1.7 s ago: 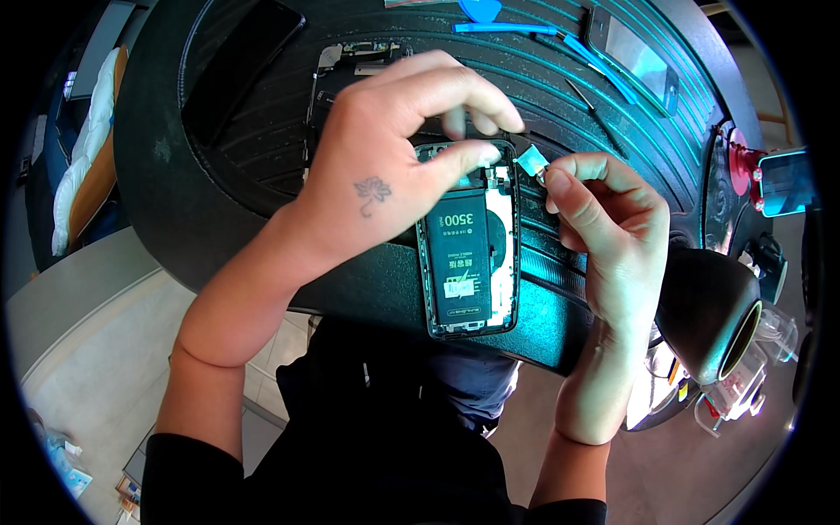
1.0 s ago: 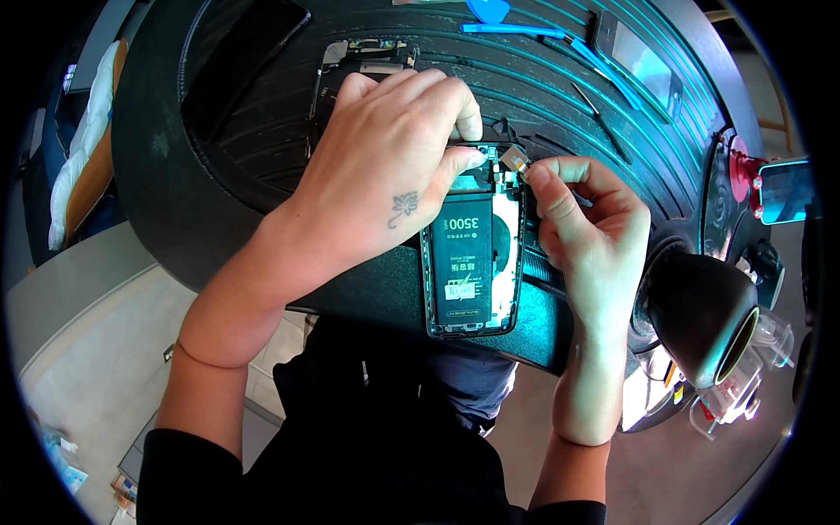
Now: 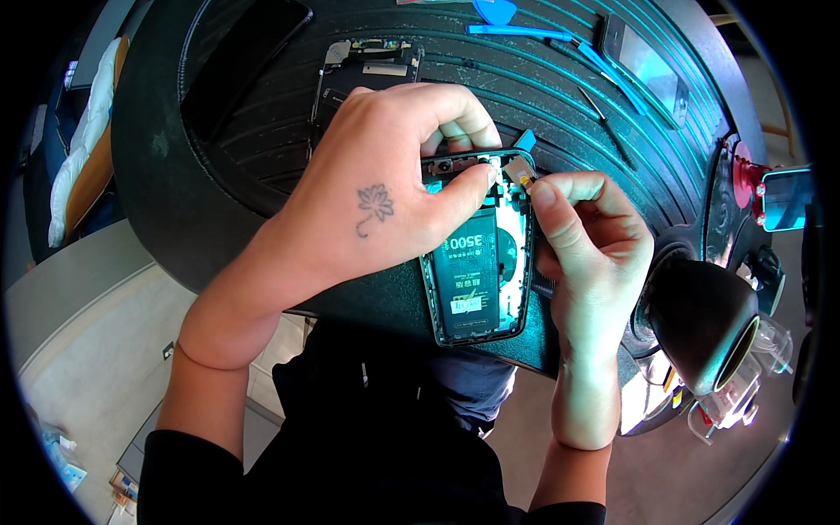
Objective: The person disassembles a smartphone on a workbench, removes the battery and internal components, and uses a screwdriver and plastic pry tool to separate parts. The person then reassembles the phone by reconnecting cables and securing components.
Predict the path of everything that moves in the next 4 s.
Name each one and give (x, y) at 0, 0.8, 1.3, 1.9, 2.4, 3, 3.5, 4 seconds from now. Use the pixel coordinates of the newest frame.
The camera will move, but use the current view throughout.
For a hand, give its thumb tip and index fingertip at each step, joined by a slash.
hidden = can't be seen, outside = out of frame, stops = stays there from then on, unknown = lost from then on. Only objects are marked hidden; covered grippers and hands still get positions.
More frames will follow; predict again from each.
small silver camera module: (520, 171) (529, 172) (531, 173) (529, 179) (531, 180) (563, 167) (558, 204) hidden
left hand: (472, 174)/(484, 146) (476, 166)/(484, 148) (490, 162)/(491, 154) (490, 167)/(492, 158) (495, 170)/(492, 162) (494, 165)/(495, 149) (486, 158)/(492, 148) (490, 179)/(503, 151)
right hand: (538, 190)/(541, 194) (545, 192)/(556, 191) (558, 175)/(562, 170) (554, 180)/(559, 179) (554, 180)/(556, 181) (597, 170)/(581, 171) (578, 208)/(575, 205) (568, 196)/(573, 199)

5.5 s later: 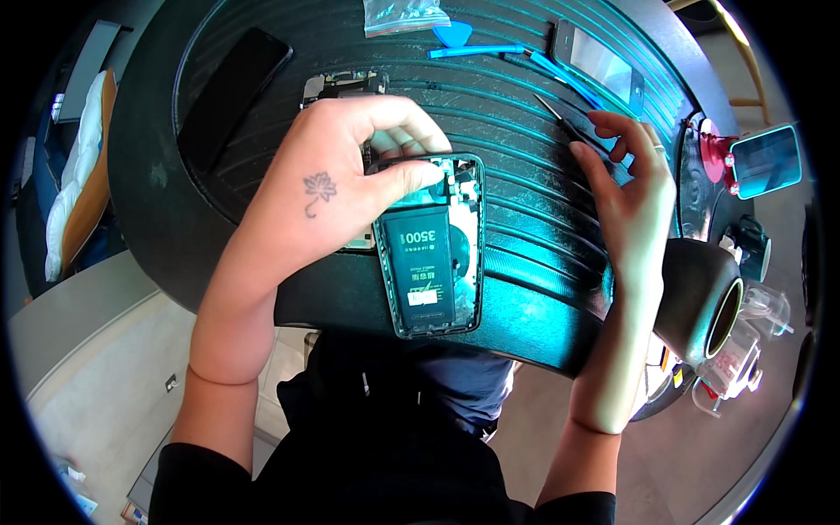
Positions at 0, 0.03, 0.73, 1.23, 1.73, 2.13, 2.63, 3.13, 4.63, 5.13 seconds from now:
open phone housing with battery: (429, 245) (429, 249) (431, 249) (441, 246) (448, 246) stops
small silver camera module: hidden hidden hidden (541, 161) (529, 173) (515, 182) (504, 181) (503, 186) (519, 180) (507, 176)
left hand: (428, 179)/(437, 157) (428, 180)/(439, 158) (433, 181)/(437, 160) (444, 173)/(452, 152) (451, 173)/(460, 149) (452, 176)/(465, 153) (469, 174)/(482, 150) (482, 183)/(484, 169) (461, 181)/(472, 157) (463, 190)/(473, 156)
right hand: (573, 154)/(588, 122) (572, 147)/(587, 119) (482, 190)/(480, 163) (544, 172)/(545, 146) (527, 193)/(528, 156) (495, 202)/(527, 186) (477, 205)/(520, 196) (476, 210)/(518, 189) (523, 192)/(539, 173) (528, 186)/(520, 166)

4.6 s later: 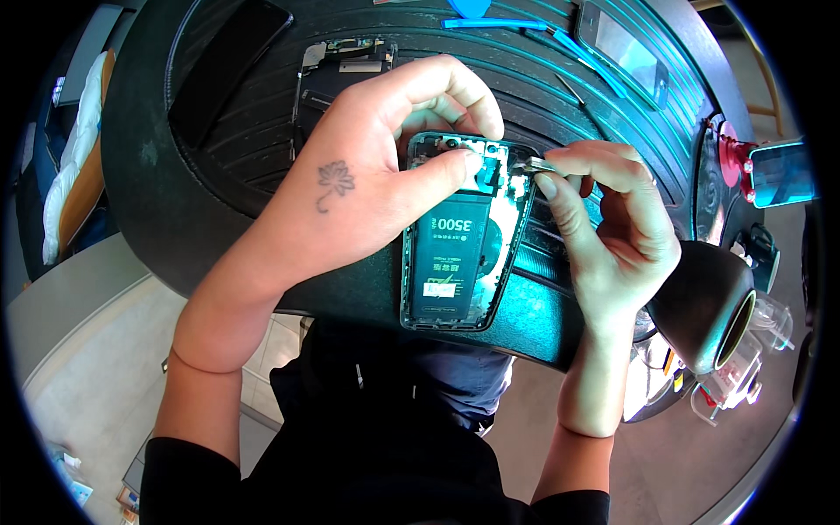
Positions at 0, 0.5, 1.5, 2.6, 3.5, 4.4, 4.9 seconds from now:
open phone housing with battery: (463, 235) (460, 234) (465, 233) (462, 217) stops
small silver camera module: (535, 165) (522, 159) (516, 146) stops
left hand: (472, 162)/(487, 136) (474, 173)/(488, 134) (479, 177)/(494, 137) (461, 155)/(478, 115) (459, 129)/(486, 105) (454, 134)/(475, 108) (462, 153)/(486, 114)
right hand: (541, 179)/(561, 159) (548, 172)/(541, 149) (555, 142)/(558, 118) (616, 140)/(627, 125) (574, 146)/(538, 108) (573, 145)/(578, 122) (576, 140)/(577, 122)

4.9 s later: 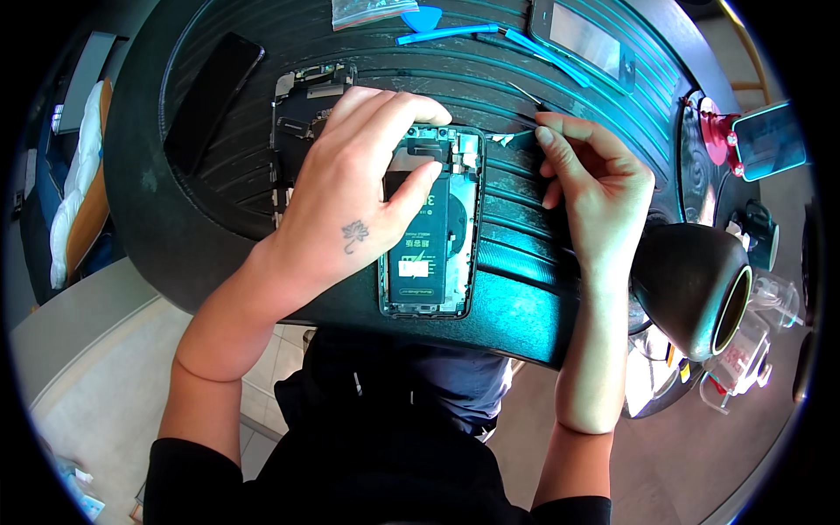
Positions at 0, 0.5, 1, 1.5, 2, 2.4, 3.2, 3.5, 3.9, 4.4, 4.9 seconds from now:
open phone housing with battery: (430, 223) (431, 228) (431, 228) (427, 228) (436, 195) (440, 194) (441, 191) (438, 193) (439, 192) stops
small silver camera module: (469, 144) (469, 144) (469, 144) (469, 144) (469, 144) (466, 130) (462, 105) stops
small black flex cable: (514, 135) (530, 135) (505, 121) (478, 108) (482, 78) (476, 66) stops
left hand: (425, 162)/(442, 122) (412, 137)/(422, 97) (410, 281)/(408, 114) (405, 342)/(433, 152) (414, 302)/(448, 114) (429, 314)/(443, 115) (427, 310)/(445, 113) (422, 321)/(442, 108) (409, 314)/(449, 117) (427, 302)/(492, 124) (429, 302)/(517, 134)
right hand: (541, 136)/(541, 118) (565, 131)/(571, 109) (505, 174)/(503, 141) (515, 158)/(498, 128) (524, 128)/(502, 99) (518, 152)/(476, 102) (520, 142)/(482, 110) (515, 146)/(477, 114) (519, 134)/(474, 110) (506, 138)/(472, 113) (506, 137)/(478, 110)

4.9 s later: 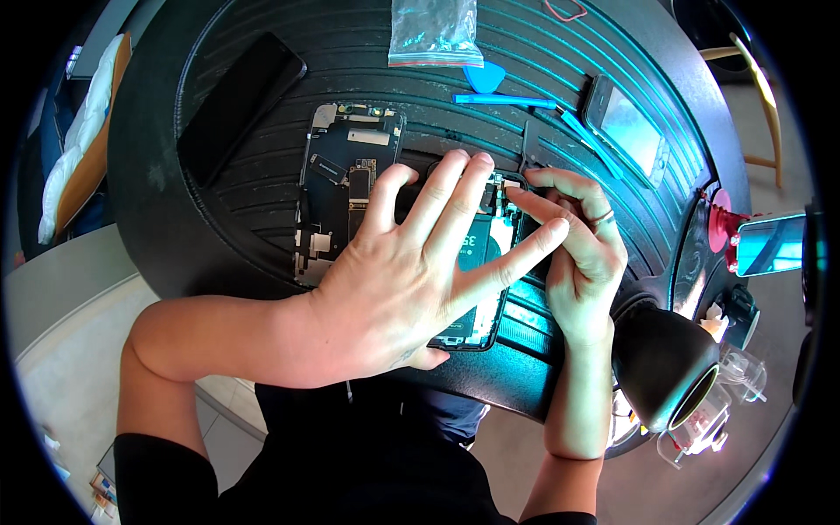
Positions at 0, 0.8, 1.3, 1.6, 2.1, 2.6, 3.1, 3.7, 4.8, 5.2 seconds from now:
left hand: (431, 350)/(552, 230) (424, 352)/(545, 225) (417, 351)/(544, 231) (423, 340)/(556, 249) (422, 347)/(550, 249) (423, 364)/(541, 238) (424, 439)/(446, 426) (450, 430)/(468, 421) (440, 300)/(440, 283) (435, 285)/(441, 272)
right hand: (535, 216)/(519, 190) (535, 219)/(524, 185) (546, 201)/(546, 174) (544, 193)/(549, 188) (531, 189)/(540, 204) (541, 179)/(550, 186) (477, 148)/(468, 136) (570, 180)/(559, 151) (451, 304)/(465, 288) (457, 293)/(470, 284)

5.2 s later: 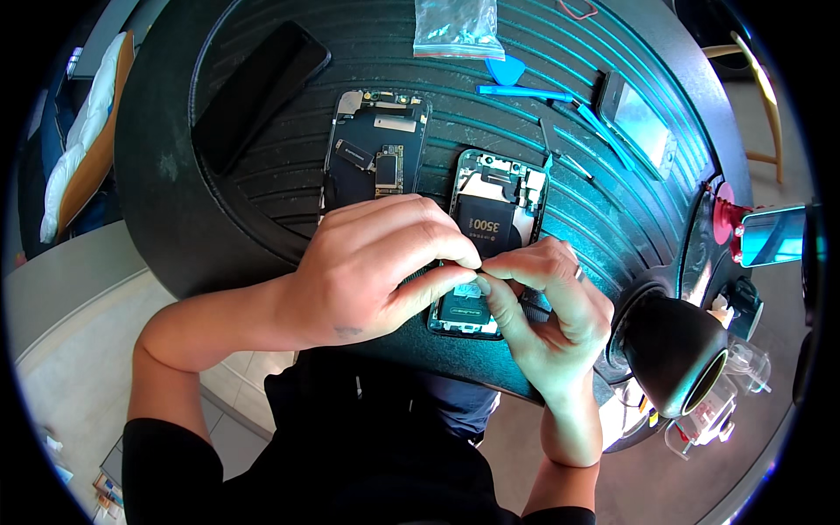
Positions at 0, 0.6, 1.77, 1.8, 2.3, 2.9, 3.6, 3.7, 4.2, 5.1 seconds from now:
thin black screwdriver: (593, 181) (593, 181) (593, 181) (593, 181) (593, 181) (593, 181) (593, 181) (593, 181) (593, 181) (629, 183)
left hand: (458, 270)/(466, 257) (470, 273)/(457, 255) (456, 111)/(469, 101) (457, 109)/(472, 99) (466, 173)/(478, 149) (469, 168)/(478, 148) (465, 334)/(505, 137) (466, 296)/(462, 81) (365, 123)/(383, 84) (384, 150)/(404, 140)
right hand: (479, 279)/(493, 269) (472, 280)/(490, 273) (473, 280)/(493, 269) (474, 280)/(495, 269) (478, 284)/(499, 276) (502, 260)/(520, 246) (535, 219)/(537, 177) (541, 223)/(537, 179) (542, 222)/(540, 174) (639, 196)/(645, 193)

